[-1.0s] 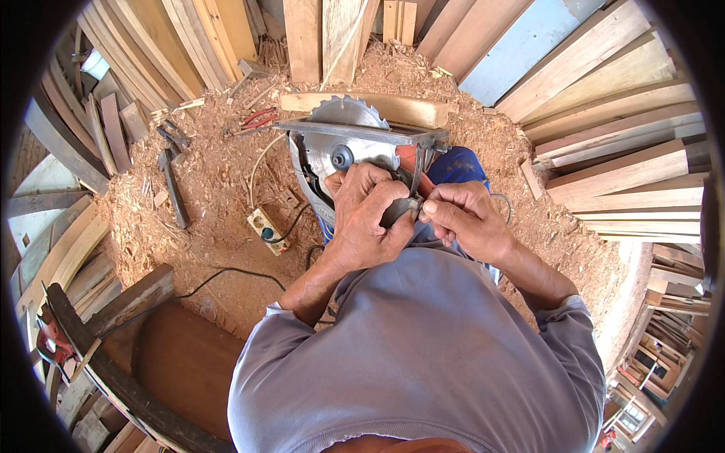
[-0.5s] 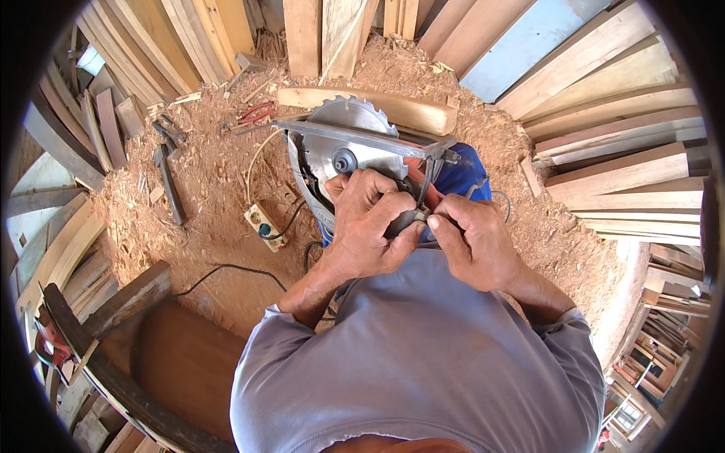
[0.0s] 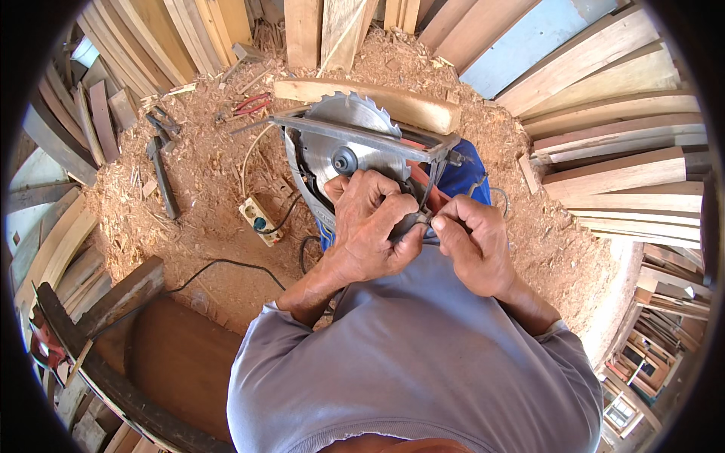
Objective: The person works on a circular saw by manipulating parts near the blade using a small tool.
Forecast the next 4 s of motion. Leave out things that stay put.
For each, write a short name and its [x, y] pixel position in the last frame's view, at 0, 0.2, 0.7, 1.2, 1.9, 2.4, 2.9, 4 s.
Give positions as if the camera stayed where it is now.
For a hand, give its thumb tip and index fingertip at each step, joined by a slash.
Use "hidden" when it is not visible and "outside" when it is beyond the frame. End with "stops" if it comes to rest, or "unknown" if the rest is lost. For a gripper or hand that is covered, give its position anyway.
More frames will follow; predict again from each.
small metal tool: [429, 220] [430, 219] [428, 221] [424, 219] [422, 213] [430, 217] [425, 208] [422, 207]
left hand: [415, 230]/[416, 210] [414, 227]/[415, 209] [409, 226]/[407, 208] [411, 227]/[405, 211] [420, 215]/[402, 209] [407, 223]/[411, 205] [407, 215]/[407, 197] [406, 217]/[404, 195]
right hand: [436, 219]/[441, 233] [434, 216]/[434, 231] [432, 210]/[432, 227] [431, 207]/[433, 223] [427, 207]/[424, 220] [432, 228]/[443, 210] [427, 221]/[439, 208] [421, 218]/[434, 205]

